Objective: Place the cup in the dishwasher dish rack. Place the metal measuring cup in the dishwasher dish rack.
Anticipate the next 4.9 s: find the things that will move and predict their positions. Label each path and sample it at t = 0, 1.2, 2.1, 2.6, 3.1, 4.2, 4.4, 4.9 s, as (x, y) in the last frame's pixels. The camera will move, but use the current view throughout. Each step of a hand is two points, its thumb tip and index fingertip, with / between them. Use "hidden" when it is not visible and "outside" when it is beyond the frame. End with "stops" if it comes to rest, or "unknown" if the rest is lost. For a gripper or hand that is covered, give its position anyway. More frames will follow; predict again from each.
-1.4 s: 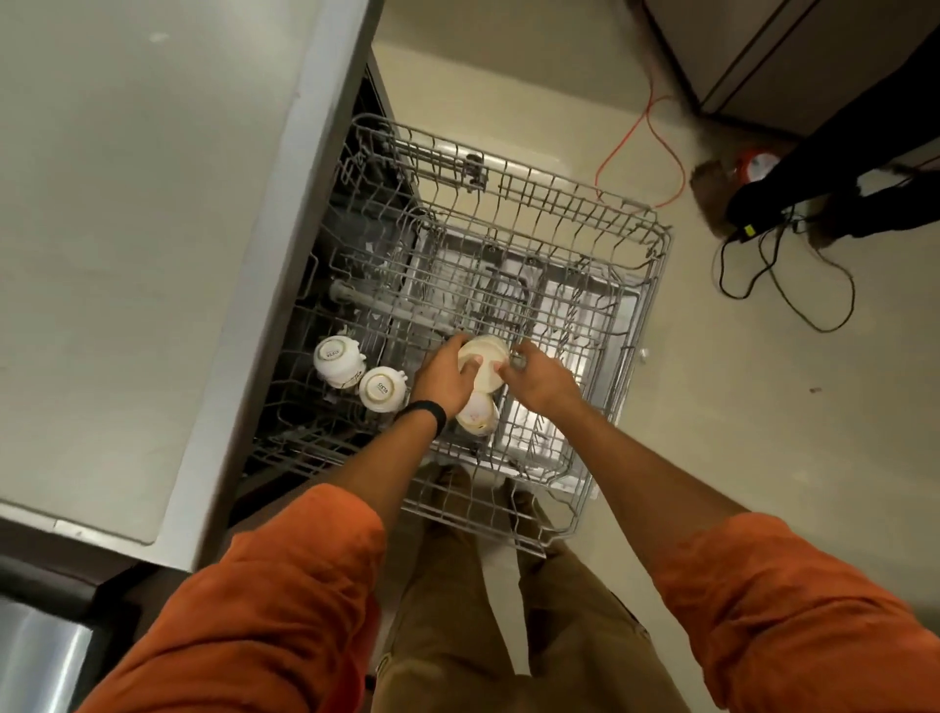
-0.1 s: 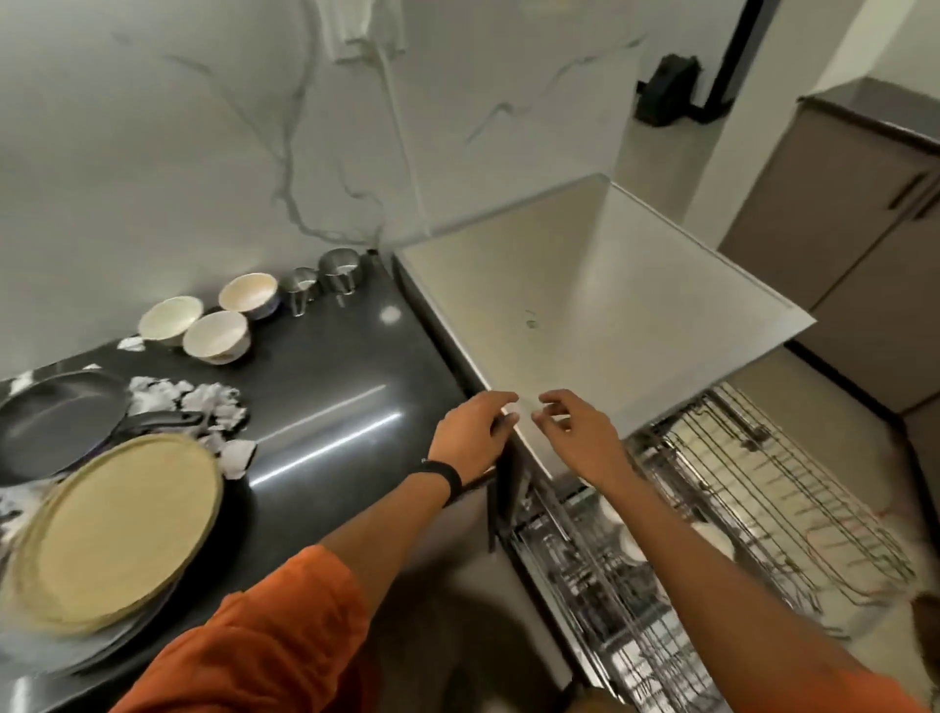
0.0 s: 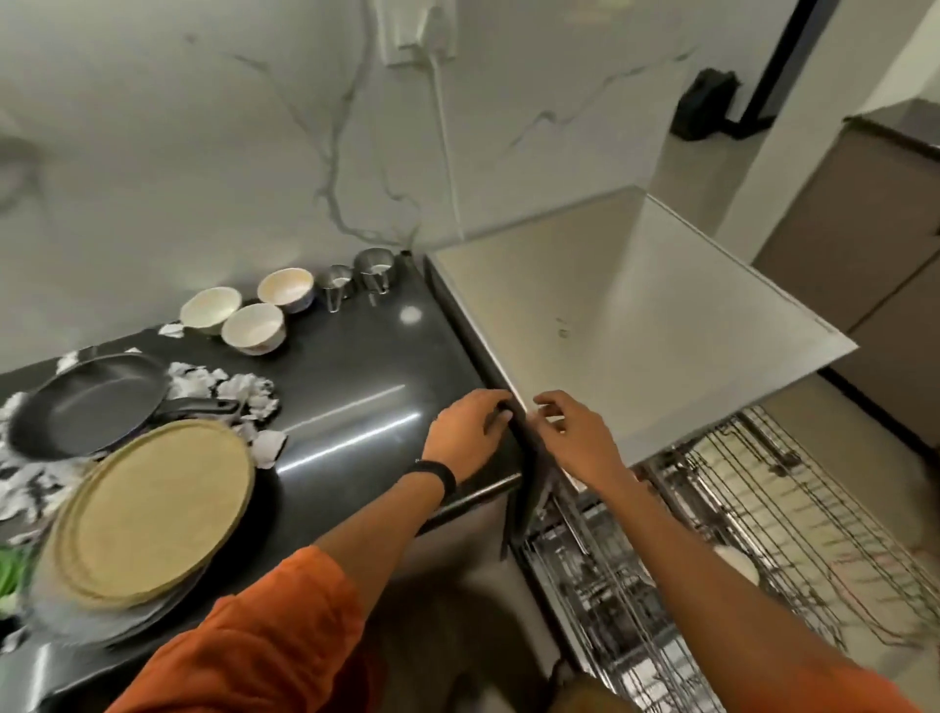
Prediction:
small metal measuring cup: (336, 279) (336, 279) (514, 275) (758, 388) (915, 553) (777, 489) (775, 484) (777, 482)
large metal measuring cup: (374, 268) (371, 252) (563, 243) (841, 379) outside (820, 524) (816, 525) (805, 515)
left hand: (505, 411)/(509, 395) (350, 292)/(341, 280) (468, 303)/(473, 291) (676, 404)/(678, 396) (884, 540)/(894, 513) (775, 497)/(772, 483) stops
right hand: (528, 413)/(533, 403) (367, 277)/(377, 283) (532, 277)/(543, 293) (752, 369)/(771, 395) (915, 531)/(935, 559) (810, 544)/(818, 555) (808, 541)/(821, 554) (782, 509)/(813, 526)

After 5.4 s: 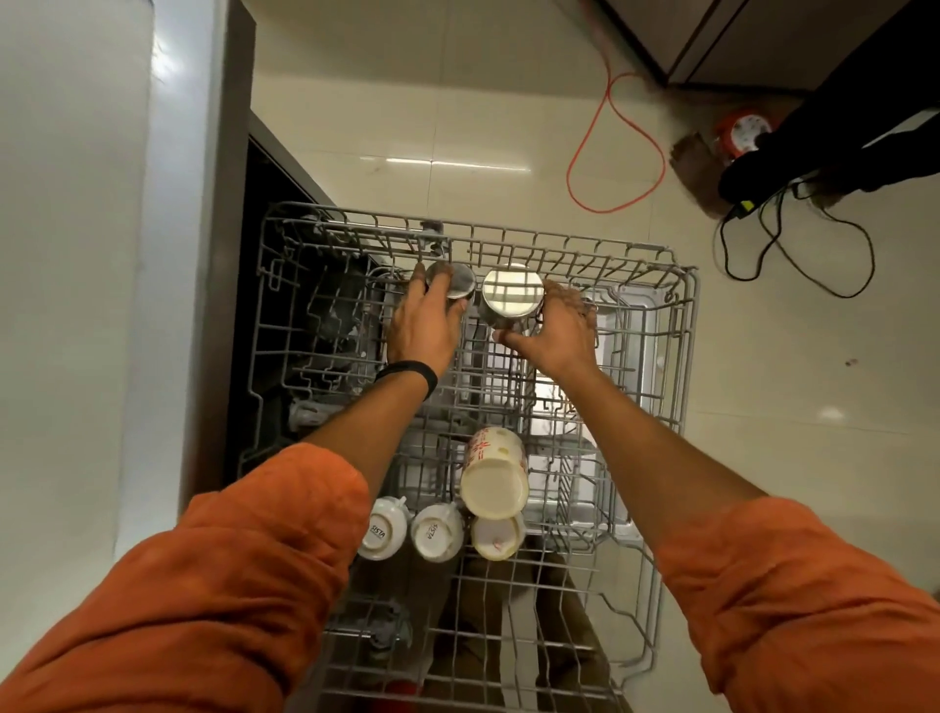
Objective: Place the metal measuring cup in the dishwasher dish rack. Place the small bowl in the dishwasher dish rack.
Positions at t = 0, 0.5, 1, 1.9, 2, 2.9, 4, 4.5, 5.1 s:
white bowl with red flowers: outside outside outside outside outside outside outside (602, 401) (585, 380)
left hand: (461, 300)/(450, 274) (481, 376)/(464, 345) outside/(329, 656) outside outside outside outside (612, 440)/(578, 373) (580, 393)/(567, 357)
right hand: (495, 331)/(541, 284) (523, 384)/(556, 321) outside/(432, 562) outside outside outside outside (644, 429)/(646, 411) (588, 414)/(605, 369)

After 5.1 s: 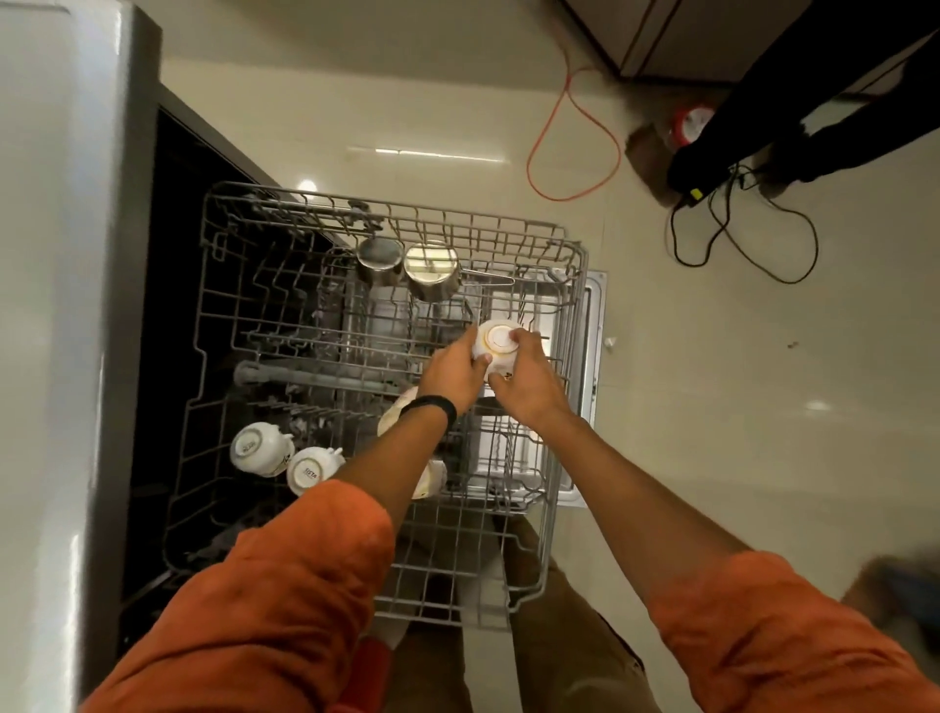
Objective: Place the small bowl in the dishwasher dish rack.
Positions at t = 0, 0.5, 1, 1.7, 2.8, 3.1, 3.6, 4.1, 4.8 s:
blue patterned bowl: outside outside outside outside outside outside outside (415, 351) (401, 355)
left hand: (486, 354)/(479, 323) (408, 397)/(405, 355) outside outside outside outside outside (414, 375)/(396, 338) (385, 371)/(380, 331)
right hand: (493, 373)/(513, 334) (423, 415)/(431, 378) outside outside outside outside outside (429, 378)/(426, 343) (400, 380)/(412, 340)

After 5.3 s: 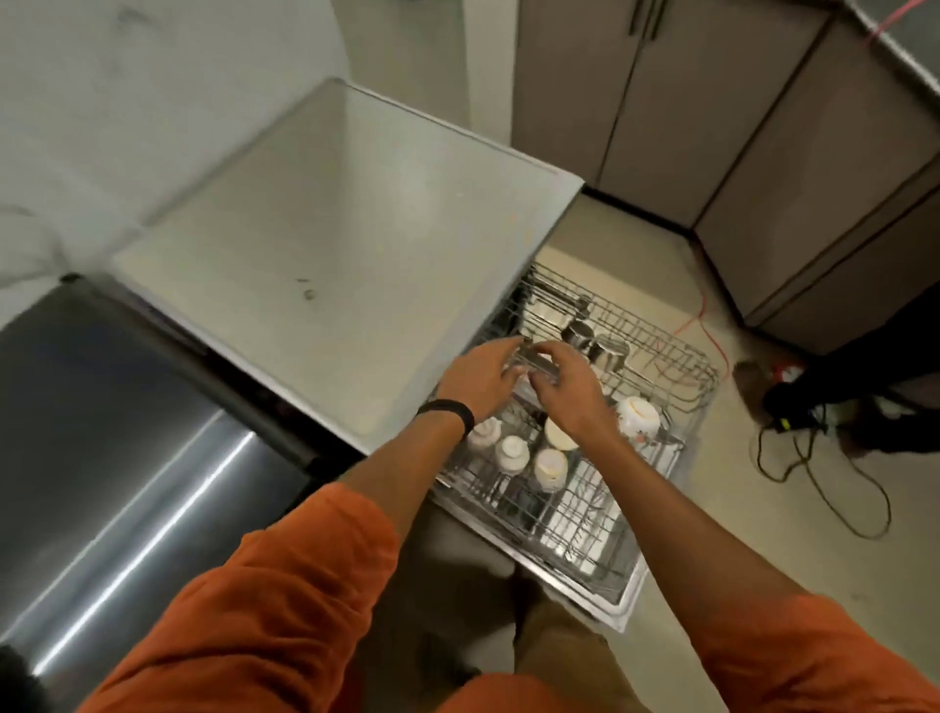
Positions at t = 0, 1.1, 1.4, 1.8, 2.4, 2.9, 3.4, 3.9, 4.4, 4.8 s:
dark patterned bowl with cream inside: outside outside outside outside (32, 471) (378, 371) (565, 332) (549, 345) (542, 357) (542, 361)
left hand: (518, 364)/(517, 336) outside outside outside (43, 518)/(4, 474) (379, 405)/(365, 365) (572, 349)/(547, 323) (551, 343)/(534, 337) (538, 356)/(531, 344) (537, 367)/(527, 346)
right hand: (531, 374)/(533, 351) outside outside outside (23, 517)/(22, 495) (380, 401)/(393, 387) (578, 360)/(595, 330) (548, 367)/(562, 340) (548, 370)/(553, 352) (545, 382)/(551, 356)

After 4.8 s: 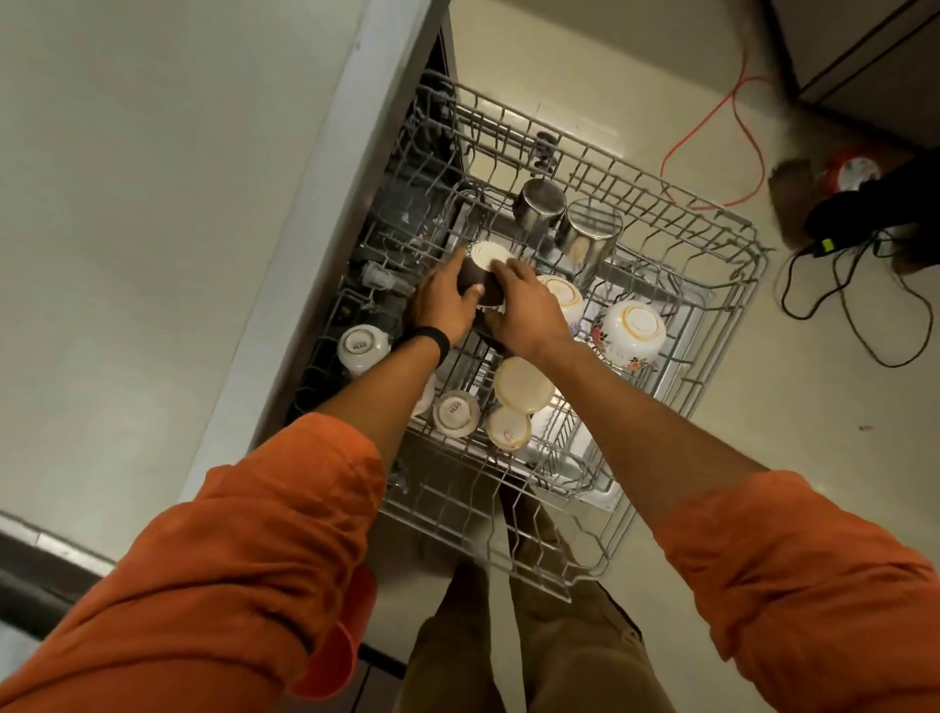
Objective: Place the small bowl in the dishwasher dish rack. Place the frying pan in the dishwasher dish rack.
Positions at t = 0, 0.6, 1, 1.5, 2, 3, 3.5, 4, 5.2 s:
grey wire dishwasher cup rack: (521, 326) (521, 326) (521, 326) (521, 326) (498, 343) (353, 267) (358, 276) (353, 277) (364, 384)
left hand: (478, 286)/(460, 248) (483, 417)/(472, 377) (566, 480)/(554, 435) (706, 462)/(688, 446) (700, 465)/(686, 458) (509, 382)/(466, 356) (395, 340)/(371, 310) (394, 330)/(357, 305) outside
right hand: (490, 314)/(498, 263) (518, 447)/(521, 393) (599, 504)/(592, 443) (740, 447)/(723, 400) (724, 451)/(706, 403) (510, 343)/(486, 318) (411, 299)/(392, 288) (399, 301)/(373, 268) outside

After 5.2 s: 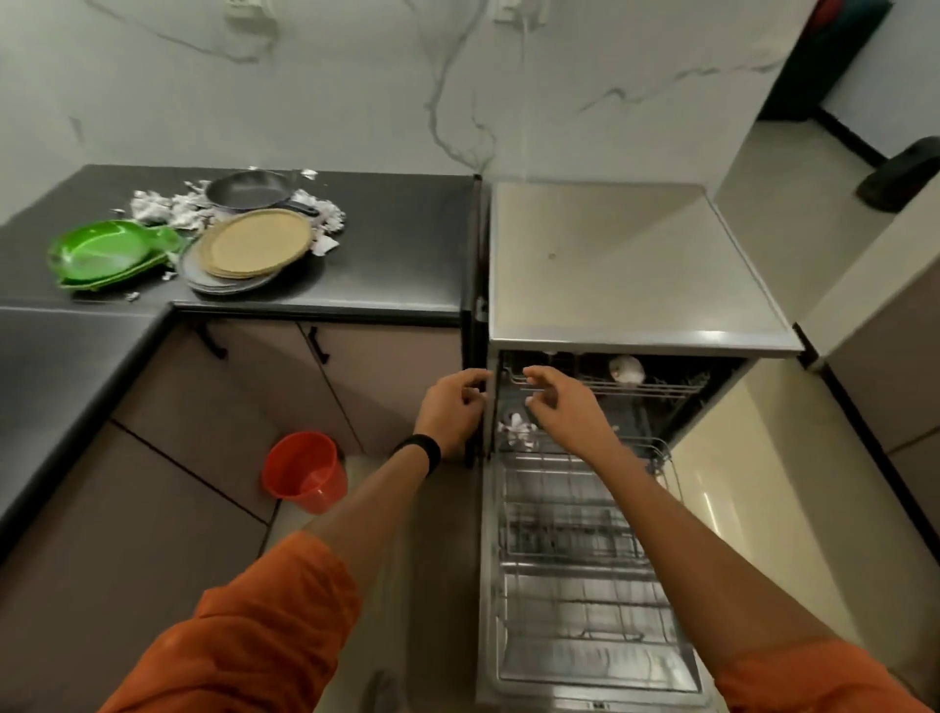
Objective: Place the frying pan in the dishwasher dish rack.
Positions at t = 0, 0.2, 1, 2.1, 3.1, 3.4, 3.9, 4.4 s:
black and blue frying pan: (248, 190) (248, 190) (248, 190) (241, 176) (291, 161) (368, 202) (510, 322) (599, 429)
left hand: (479, 397)/(491, 377) (407, 371)/(408, 342) (237, 256)/(232, 235) (242, 187)/(238, 179) (276, 195)/(277, 191) (347, 230)/(351, 218) (492, 327)/(513, 307) (571, 421)/(593, 410)
right hand: (530, 401)/(525, 372) (443, 379)/(439, 351) (258, 259)/(259, 237) (285, 202)/(281, 200) (327, 223)/(342, 195) (364, 248)/(376, 218) (499, 360)/(513, 354) (582, 446)/(600, 443)

